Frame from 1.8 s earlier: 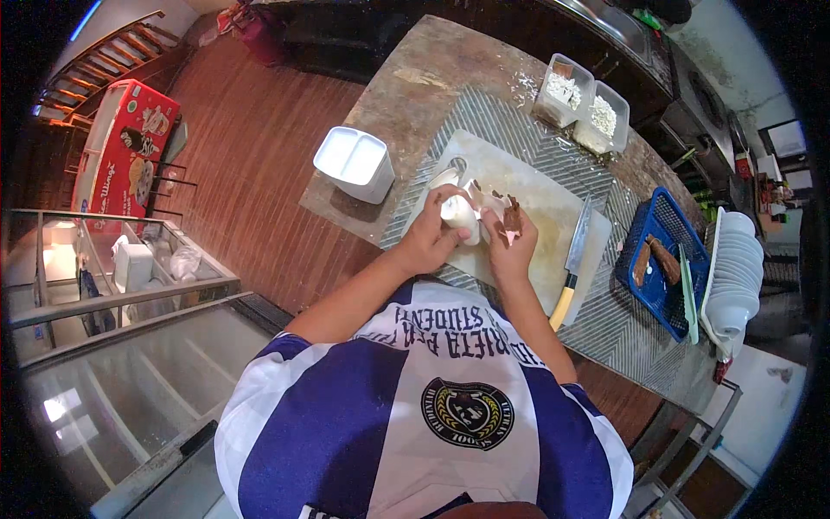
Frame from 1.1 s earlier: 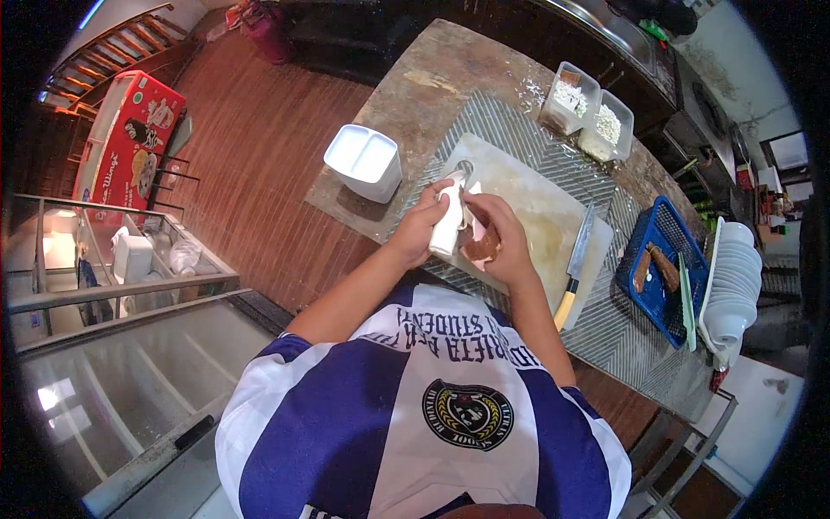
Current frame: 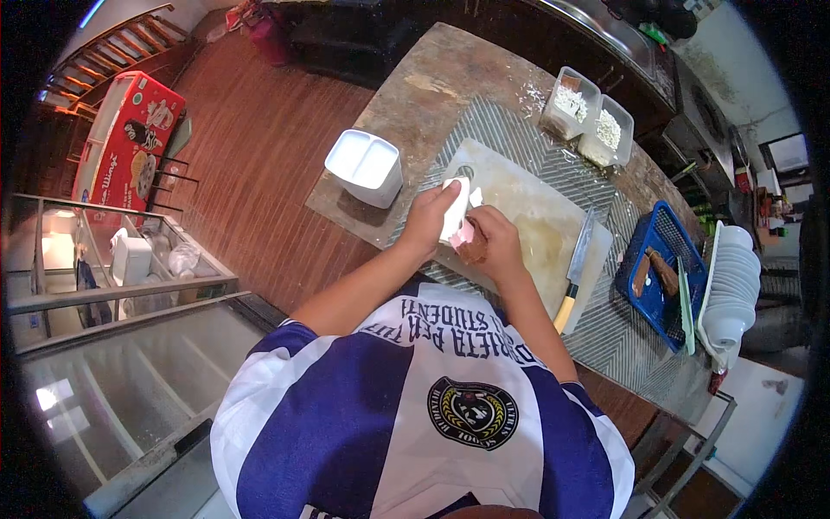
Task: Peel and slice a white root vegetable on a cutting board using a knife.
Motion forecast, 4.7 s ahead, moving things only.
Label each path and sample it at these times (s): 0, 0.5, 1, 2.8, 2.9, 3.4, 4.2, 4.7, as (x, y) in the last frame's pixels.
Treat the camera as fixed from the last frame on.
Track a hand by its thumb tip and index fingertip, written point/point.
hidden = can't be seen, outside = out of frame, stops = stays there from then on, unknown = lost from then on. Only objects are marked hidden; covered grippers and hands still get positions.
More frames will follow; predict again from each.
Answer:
peeled white cassava root: (455, 210) (454, 214) (444, 215) (427, 212) (427, 212) (451, 219) (476, 221) (466, 218)
brown and pink cassava peel: (468, 240) (474, 243) (474, 247) (446, 211) (447, 211) (443, 185) stops
left hand: (453, 183)/(466, 193) (445, 183)/(463, 193) (430, 185)/(455, 195) (415, 190)/(430, 188) (417, 191)/(430, 186) (444, 200)/(436, 188) (440, 189)/(453, 199) (438, 192)/(450, 199)
right hand: (457, 240)/(466, 219) (457, 242)/(467, 218) (457, 241)/(463, 227) (468, 205)/(461, 187) (474, 205)/(469, 185) (482, 206)/(482, 195) (471, 244)/(478, 221) (478, 222)/(467, 217)

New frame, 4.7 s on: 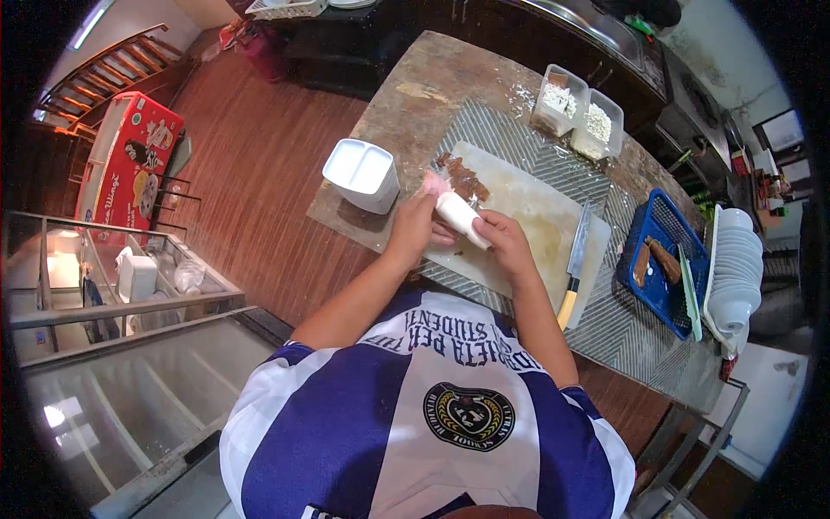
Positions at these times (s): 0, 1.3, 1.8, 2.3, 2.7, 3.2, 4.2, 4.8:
peeled white cassava root: (463, 219) (476, 199) (470, 204) (482, 224) (494, 239) (535, 251) (546, 252) (542, 251)
yellow-handled kitchen knife: (576, 266) (576, 266) (576, 266) (576, 266) (576, 266) (573, 264) (568, 274) (555, 266)
left hand: (434, 196)/(446, 202) (459, 218)/(457, 222) (447, 218)/(443, 218) (464, 236)/(476, 201) (484, 253)/(491, 226) (520, 262)/(523, 240) (537, 262)/(536, 244) (536, 261)/(533, 243)
right hand: (474, 222)/(464, 218) (496, 194)/(468, 193) (493, 195)/(474, 197) (502, 209)/(484, 220) (514, 224)/(504, 239) (566, 278)/(571, 281) (555, 303)/(568, 288) (538, 313)/(560, 277)

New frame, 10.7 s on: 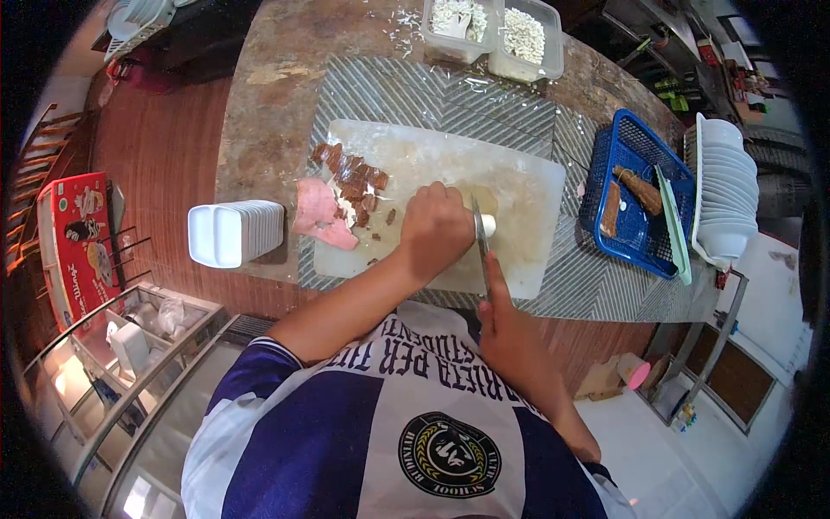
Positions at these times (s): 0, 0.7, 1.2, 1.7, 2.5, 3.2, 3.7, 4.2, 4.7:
peeled white cassava root: (480, 226) (471, 217) (477, 219) (471, 222) (459, 226) (435, 221) (375, 234) (440, 237) (492, 228)
yellow-handled kitchen knife: (484, 249) (477, 234) (481, 249) (474, 231) (482, 225) (507, 196) (406, 190) (475, 207) (511, 248)
short white cassava end chunk: hidden hidden hidden (497, 230) (497, 230) (492, 222) (399, 222) stops
left hand: (465, 217)/(454, 219) (460, 217)/(454, 213) (461, 201)/(451, 201) (460, 198)/(452, 198) (455, 241)/(453, 212) (430, 241)/(420, 211) (375, 253)/(357, 223) (435, 257)/(426, 228) (481, 246)/(477, 224)
right hand: (486, 308)/(494, 257) (471, 288)/(488, 238) (480, 303)/(489, 254) (459, 287)/(479, 241) (474, 271)/(493, 238) (476, 224)/(496, 214) (399, 232)/(410, 209) (474, 241)/(484, 208) (512, 285)/(524, 248)

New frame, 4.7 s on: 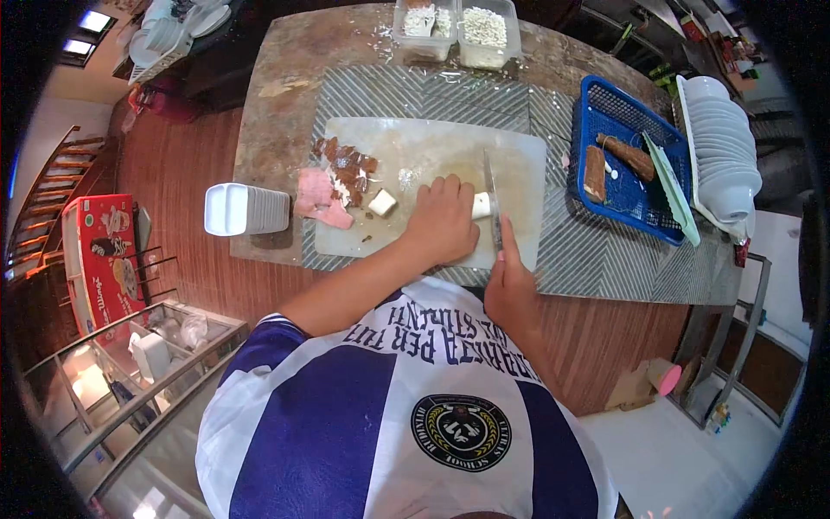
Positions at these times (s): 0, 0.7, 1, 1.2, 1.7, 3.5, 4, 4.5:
left hand: (470, 223)/(464, 202) (473, 197)/(466, 198) stops
right hand: (502, 255)/(509, 216) (492, 284)/(503, 231) (489, 292)/(501, 233) (489, 296)/(501, 237) (490, 298)/(501, 236) (494, 269)/(499, 231) (486, 287)/(494, 233) (479, 295)/(495, 233)

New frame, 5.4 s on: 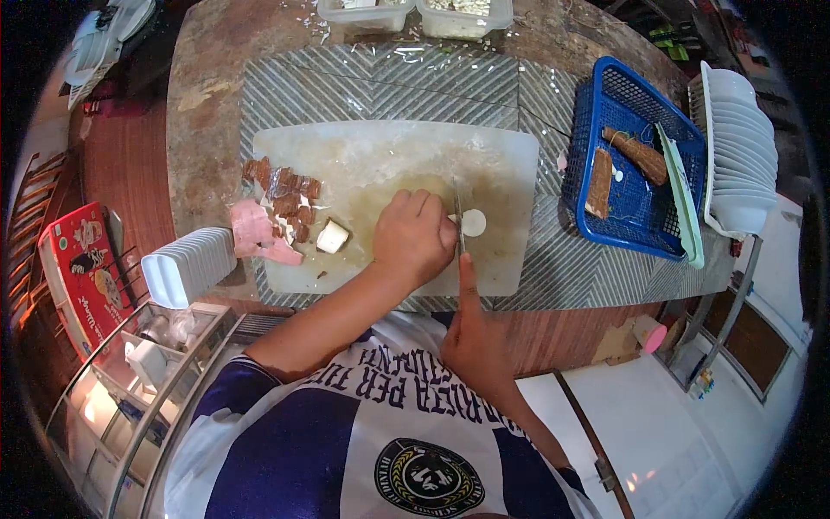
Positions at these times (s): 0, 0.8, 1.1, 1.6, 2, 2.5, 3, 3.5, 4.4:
right hand: (458, 324)/(469, 260) (449, 323)/(464, 267) (450, 306)/(467, 248) (446, 308)/(464, 253) (450, 303)/(466, 248) (461, 312)/(470, 264) (452, 330)/(469, 267) (451, 340)/(469, 267) (452, 331)/(465, 263)

